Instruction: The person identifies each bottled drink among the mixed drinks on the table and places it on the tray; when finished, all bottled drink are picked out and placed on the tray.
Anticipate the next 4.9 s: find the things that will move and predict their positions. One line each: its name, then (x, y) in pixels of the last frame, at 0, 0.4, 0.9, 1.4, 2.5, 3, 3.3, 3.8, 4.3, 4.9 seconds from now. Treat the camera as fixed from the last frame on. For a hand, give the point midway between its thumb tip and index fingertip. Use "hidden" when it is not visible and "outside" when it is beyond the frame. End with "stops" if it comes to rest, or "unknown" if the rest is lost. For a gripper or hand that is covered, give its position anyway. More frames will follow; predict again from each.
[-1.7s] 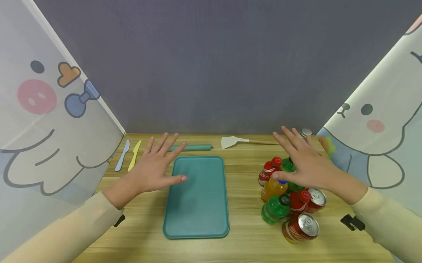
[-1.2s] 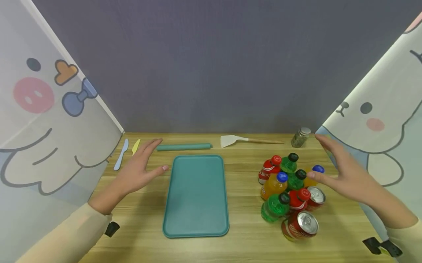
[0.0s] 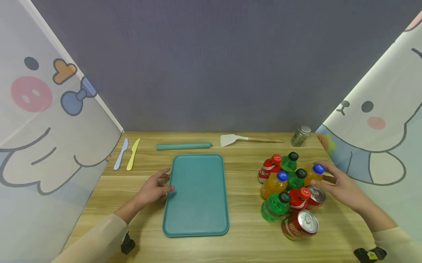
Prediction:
orange soda bottle with blue cap: (313, 176) (314, 176) (314, 176) (320, 171) (297, 134) (243, 134) (225, 138) (214, 147) (215, 154) (215, 154)
right hand: (318, 175) (317, 175) (318, 176) (329, 171) (310, 123) (247, 123) (224, 128) (213, 139) (213, 147) (214, 147)

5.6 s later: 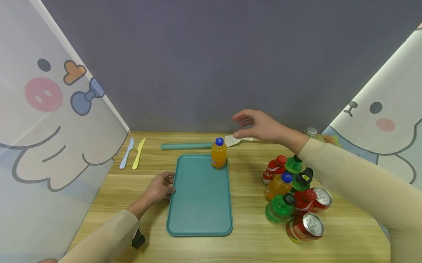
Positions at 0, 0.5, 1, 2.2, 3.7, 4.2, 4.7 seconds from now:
green soda bottle with black cap: (293, 165) (293, 165) (293, 165) (296, 165) (302, 137) (269, 136) (223, 145)
right hand: (234, 128) (275, 134) (305, 153) (298, 163) (315, 124) (278, 121) (225, 131)

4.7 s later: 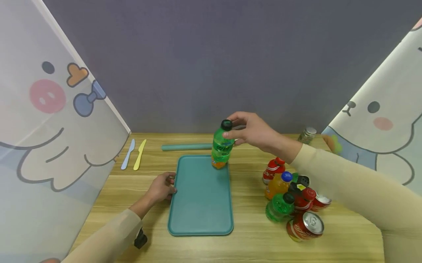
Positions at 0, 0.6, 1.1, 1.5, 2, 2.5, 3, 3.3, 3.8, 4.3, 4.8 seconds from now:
green soda bottle with black cap: (223, 143) (200, 151) (188, 154) stops
right hand: (224, 131) (194, 143) (182, 147) (180, 148) (180, 146) (180, 146) (181, 140) (199, 136) (254, 132) (292, 158) (316, 169)

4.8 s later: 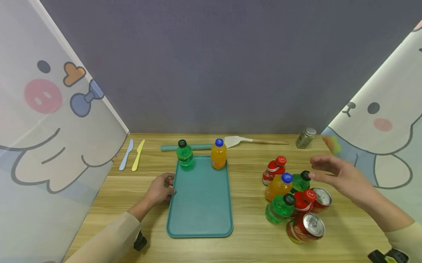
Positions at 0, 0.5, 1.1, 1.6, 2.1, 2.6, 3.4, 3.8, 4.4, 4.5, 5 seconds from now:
green soda bottle with black cap: (301, 182) (301, 182) (302, 183) (303, 183) (307, 176) (316, 160) (265, 144) (227, 152) (195, 165) (193, 166) (187, 170)
right hand: (316, 170) (312, 178) (308, 182) (308, 182) (319, 171) (333, 152) (275, 130) (230, 138) (189, 155) (186, 156) (178, 160)

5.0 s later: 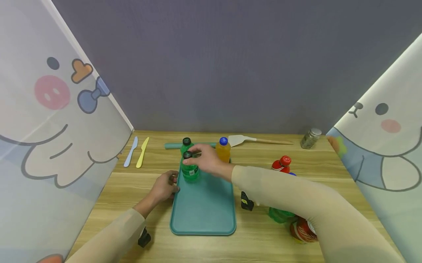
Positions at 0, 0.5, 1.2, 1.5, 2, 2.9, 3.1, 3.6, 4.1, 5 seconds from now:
right hand: (183, 158) (179, 160) (179, 160) (184, 158) (216, 147) (292, 167) (303, 176) (323, 191) (321, 199) (317, 201)

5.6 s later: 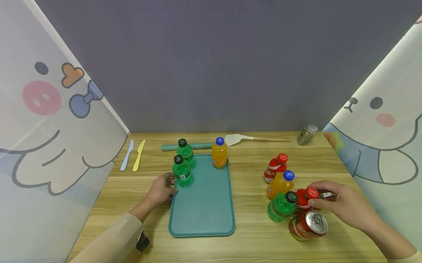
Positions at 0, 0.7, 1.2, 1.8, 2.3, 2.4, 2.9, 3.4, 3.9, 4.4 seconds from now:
red bottle with red cap: (306, 199) (315, 184) (317, 165) (274, 159) (238, 158) (233, 158) (212, 162) (205, 169) (199, 170) (199, 170)
right hand: (313, 200) (331, 177) (335, 154) (285, 144) (241, 145) (235, 145) (210, 152) (201, 160) (194, 163) (193, 164)

